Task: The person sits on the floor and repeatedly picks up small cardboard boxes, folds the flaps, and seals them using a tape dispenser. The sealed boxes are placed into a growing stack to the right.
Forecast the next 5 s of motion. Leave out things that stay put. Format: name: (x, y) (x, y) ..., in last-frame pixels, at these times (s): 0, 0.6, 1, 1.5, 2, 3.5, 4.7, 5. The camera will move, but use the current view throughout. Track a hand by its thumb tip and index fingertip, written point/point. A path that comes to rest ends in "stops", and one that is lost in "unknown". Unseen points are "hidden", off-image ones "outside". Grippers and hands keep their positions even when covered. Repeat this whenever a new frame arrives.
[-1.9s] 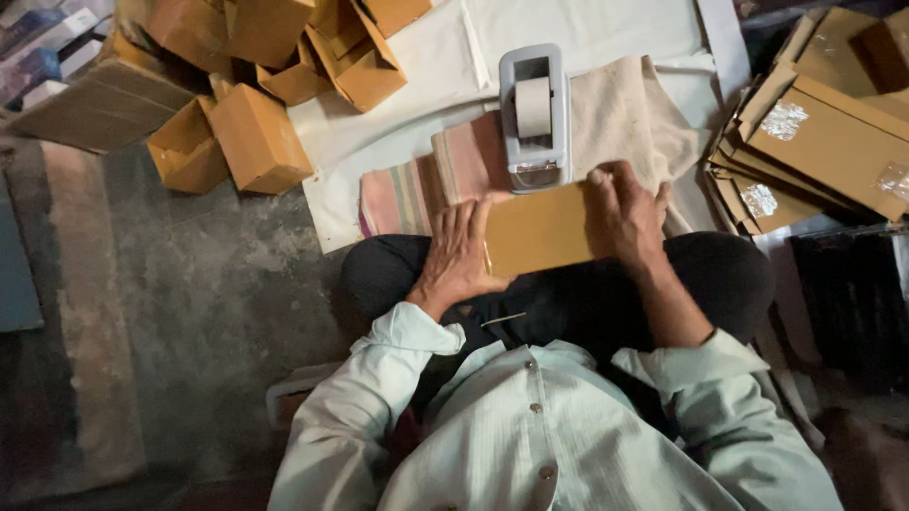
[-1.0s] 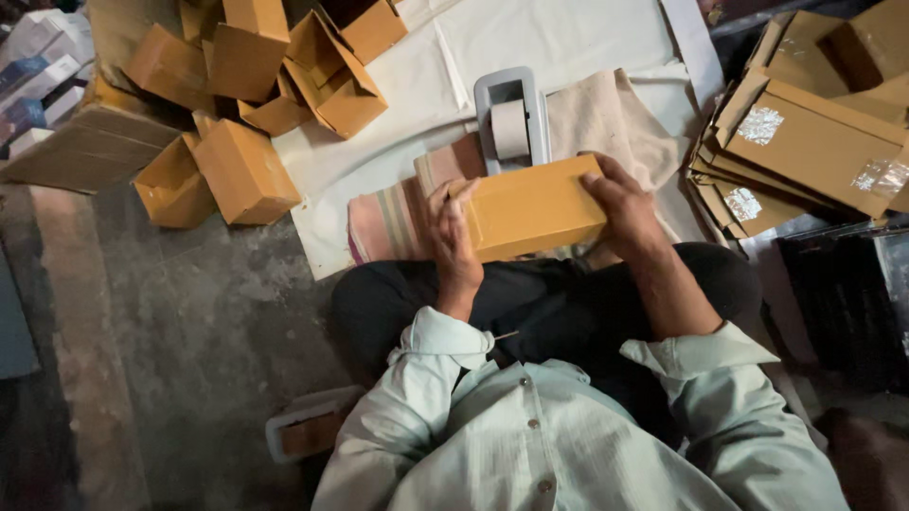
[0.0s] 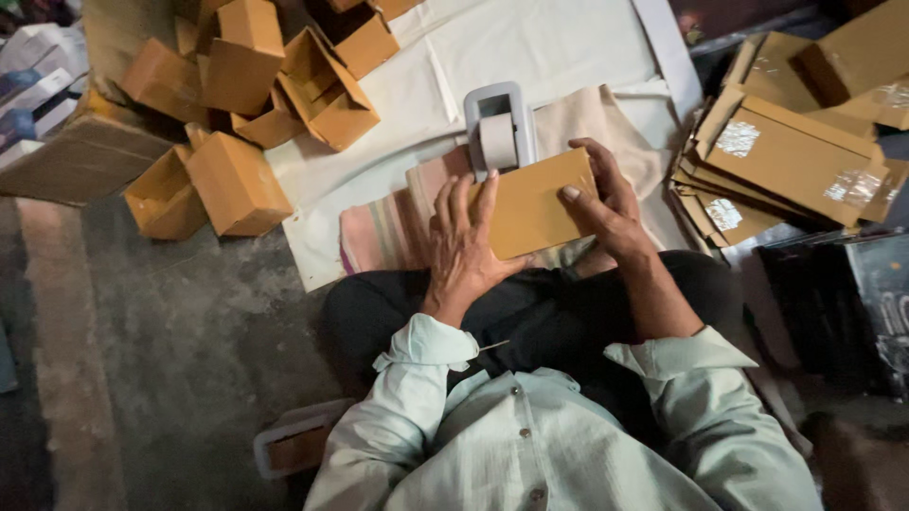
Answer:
small brown cardboard box: (537, 204) (552, 198) outside hidden hidden hidden hidden hidden
small brown cardboard box: (793, 160) (793, 160) (793, 160) (769, 155) (766, 131) (484, 336) (508, 361) (513, 363)
left hand: (529, 258)/(493, 174) (522, 273)/(464, 210) (492, 267)/(468, 234) (481, 261)/(470, 242) (476, 257)/(473, 248) (443, 289)/(449, 229) (455, 292)/(458, 263) (475, 301)/(480, 263)
right hand: (569, 192)/(578, 147) (607, 201)/(625, 152) outside (721, 179)/(784, 96) (810, 112)/(819, 109) (563, 245)/(572, 215) (557, 266)/(575, 214) (564, 257)/(564, 211)

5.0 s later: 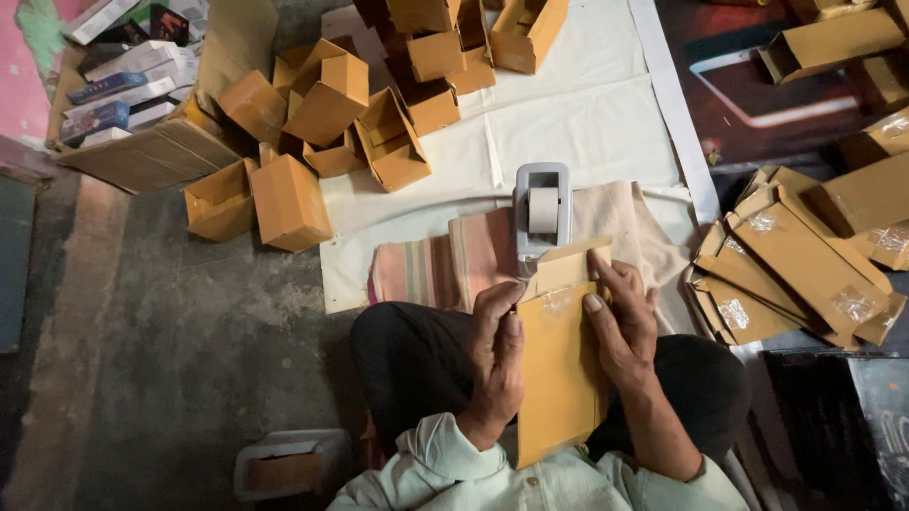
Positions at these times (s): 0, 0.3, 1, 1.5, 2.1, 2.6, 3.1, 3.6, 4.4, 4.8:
small brown cardboard box: (558, 362) (565, 370) (553, 334) (554, 342) (540, 347) (536, 359) (550, 369) (563, 366) stops
left hand: (514, 319)/(521, 288) (521, 317)/(524, 280) (525, 279)/(503, 260) (538, 277)/(534, 263) (546, 287)/(534, 275) (541, 302)/(534, 286) (559, 309)/(531, 267) (563, 312)/(547, 291) (560, 295)/(560, 287) (546, 297)/(552, 287)
right hand: (589, 301)/(594, 261) (598, 313)/(590, 295) (558, 274)/(576, 245) (562, 281)/(559, 268) (573, 278)/(575, 262) (601, 267)/(588, 265) (588, 250)/(581, 239) (569, 259)/(582, 259) (579, 293)/(591, 289) (583, 306)/(601, 295)

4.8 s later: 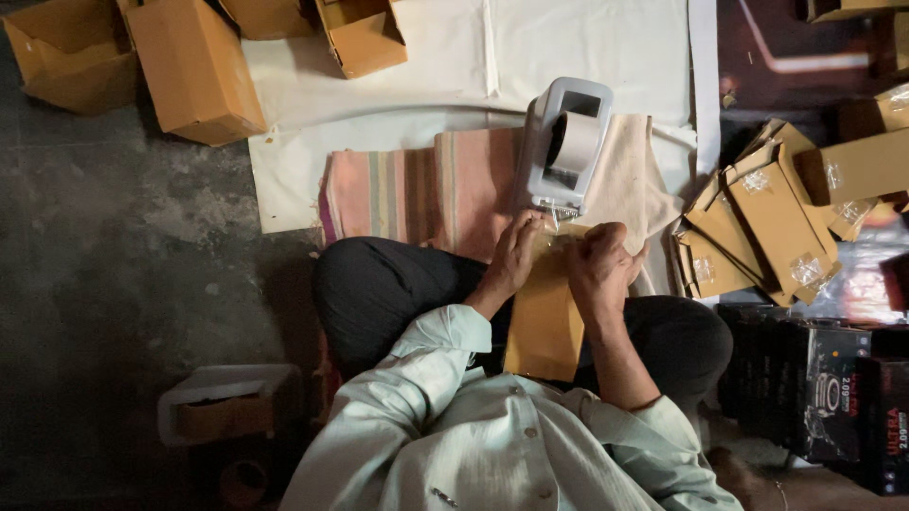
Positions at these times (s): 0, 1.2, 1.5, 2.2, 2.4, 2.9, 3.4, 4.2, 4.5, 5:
small brown cardboard box: (548, 304) (548, 301) (542, 301) (538, 311) (532, 311) (535, 326) (544, 338) (553, 310) (551, 303) (552, 283)
left hand: (533, 228)/(541, 217) (531, 217)/(542, 220) (537, 200)/(558, 219) (554, 208)/(555, 223) (553, 221)/(552, 228) (547, 241)/(550, 247) (571, 306)/(554, 245) (508, 247)/(501, 256) (505, 256)/(488, 229) (517, 266)/(479, 225)
right hand: (575, 244)/(598, 236) (556, 245)/(568, 241) (549, 250)/(557, 244) (545, 260)/(551, 251) (540, 259)/(543, 256) (540, 283)/(553, 267) (546, 323)/(566, 302) (610, 296)/(612, 283) (612, 287)/(625, 271) (588, 294)/(622, 273)

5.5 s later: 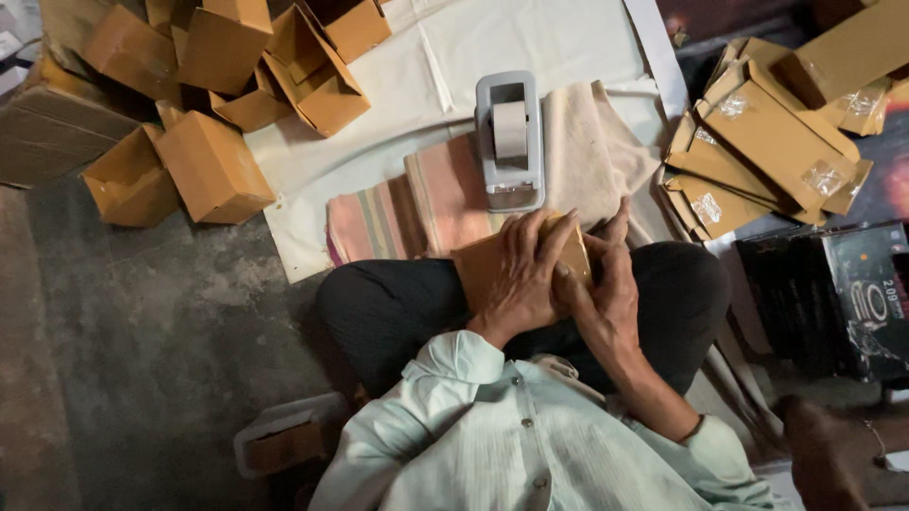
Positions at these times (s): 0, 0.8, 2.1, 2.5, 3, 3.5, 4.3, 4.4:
small brown cardboard box: (518, 265) (509, 273) (512, 274) (527, 252) (512, 261) (515, 260) (514, 251) (512, 247)
left hand: (578, 279)/(572, 210) (577, 280)/(541, 207) (571, 295)/(539, 219) (491, 240)/(441, 207) (448, 232)/(453, 229) (462, 229)/(459, 227) (456, 217)/(455, 208) (463, 232)/(447, 201)
right hand: (564, 269)/(585, 235) (561, 256)/(559, 235) (550, 248)/(560, 217) (573, 233)/(588, 202) (579, 224)/(567, 221) (573, 226)/(575, 221) (574, 220)/(571, 214) (575, 213)/(576, 208)

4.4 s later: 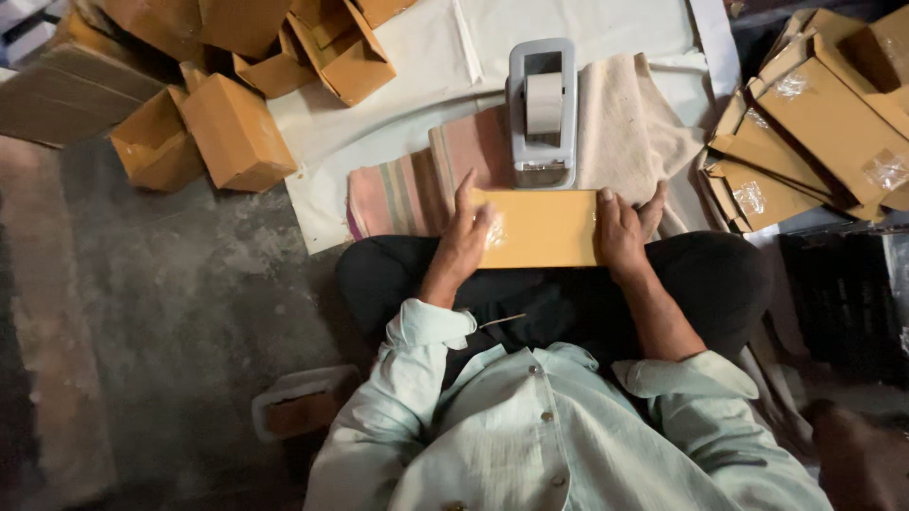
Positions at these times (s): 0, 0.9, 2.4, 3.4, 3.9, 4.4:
small brown cardboard box: (537, 229) (541, 236) (544, 229) (544, 224) (542, 229) (737, 101)
left hand: (488, 211)/(473, 178) (502, 209)/(481, 204) (485, 193)/(487, 194) (486, 190)/(495, 189) (487, 195)/(492, 197) (518, 212)/(523, 208)
right hand: (607, 196)/(608, 191) (609, 190)/(605, 188) (614, 195)/(602, 186) (604, 188)/(602, 173) (599, 193)/(594, 185) (875, 86)/(847, 87)

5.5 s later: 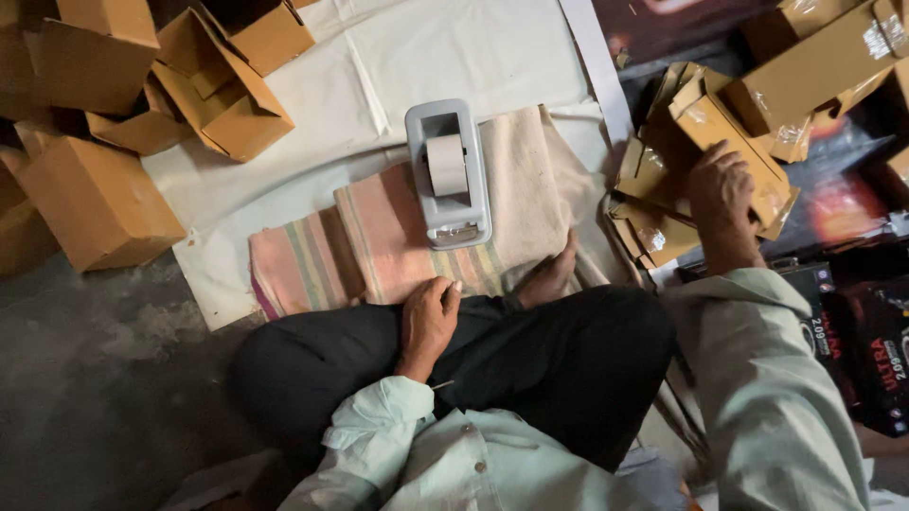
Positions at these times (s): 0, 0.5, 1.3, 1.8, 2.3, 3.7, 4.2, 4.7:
small brown cardboard box: (731, 153) (699, 228) (447, 343) (444, 350) (454, 382) (473, 350) (471, 342) (476, 340)
left hand: (459, 284)/(451, 292) (474, 283)/(488, 275) (431, 307)/(389, 268) (430, 325)/(392, 282) (428, 312)/(421, 297) (483, 279)/(467, 255) (479, 269)/(467, 249) (466, 272)/(464, 255)
right hand: (715, 162)/(732, 137) (712, 233)/(690, 204) (469, 289)/(478, 248) (479, 297)/(493, 267) (491, 294)/(479, 280) (468, 210)/(485, 207) (481, 266)/(491, 253) (489, 266)/(517, 258)

